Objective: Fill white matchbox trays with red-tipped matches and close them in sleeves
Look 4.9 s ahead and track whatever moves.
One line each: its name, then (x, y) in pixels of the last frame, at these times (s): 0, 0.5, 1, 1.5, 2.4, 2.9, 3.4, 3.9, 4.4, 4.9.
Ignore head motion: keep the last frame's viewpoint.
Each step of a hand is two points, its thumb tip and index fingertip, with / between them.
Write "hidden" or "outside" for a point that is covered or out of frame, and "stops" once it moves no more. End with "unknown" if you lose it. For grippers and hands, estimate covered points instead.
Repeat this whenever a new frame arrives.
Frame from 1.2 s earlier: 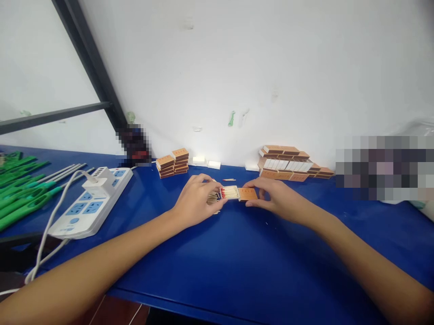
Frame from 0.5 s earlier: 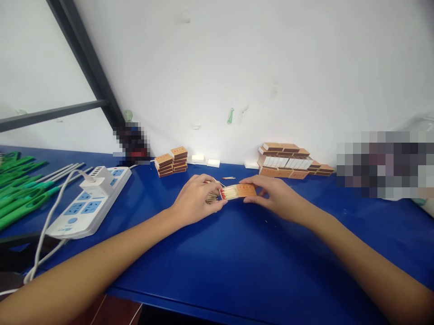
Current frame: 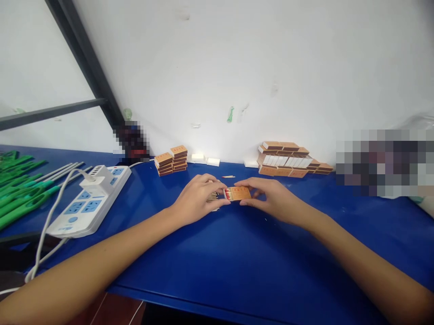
orange matchbox sleeve: (240, 193) (234, 198) (162, 133) (161, 155) stops
empty white matchbox tray: (251, 163) (251, 163) (251, 163) (251, 163) (251, 163) (251, 163) (256, 163) (250, 165) (245, 212) (230, 202)
single matchstick: (229, 176) (229, 176) (229, 176) (229, 176) (229, 176) (229, 176) (229, 176) (229, 177) (229, 177) (238, 181)
left hand: (229, 204)/(228, 189) (232, 210)/(234, 183) (160, 142)/(155, 134) (159, 159)/(155, 153) (167, 154)/(158, 136) (229, 169)/(229, 165) (250, 168)/(248, 166) (246, 167)/(245, 168) (239, 221)/(240, 206) (226, 212)/(229, 186)
right hand: (240, 201)/(232, 188) (237, 206)/(223, 184) (253, 185)/(245, 170) (253, 189)/(248, 185) (252, 191)/(248, 189) (251, 191)/(248, 190) (252, 191)/(250, 189) (252, 191)/(250, 190) (236, 180)/(234, 176) (242, 180)/(244, 183)

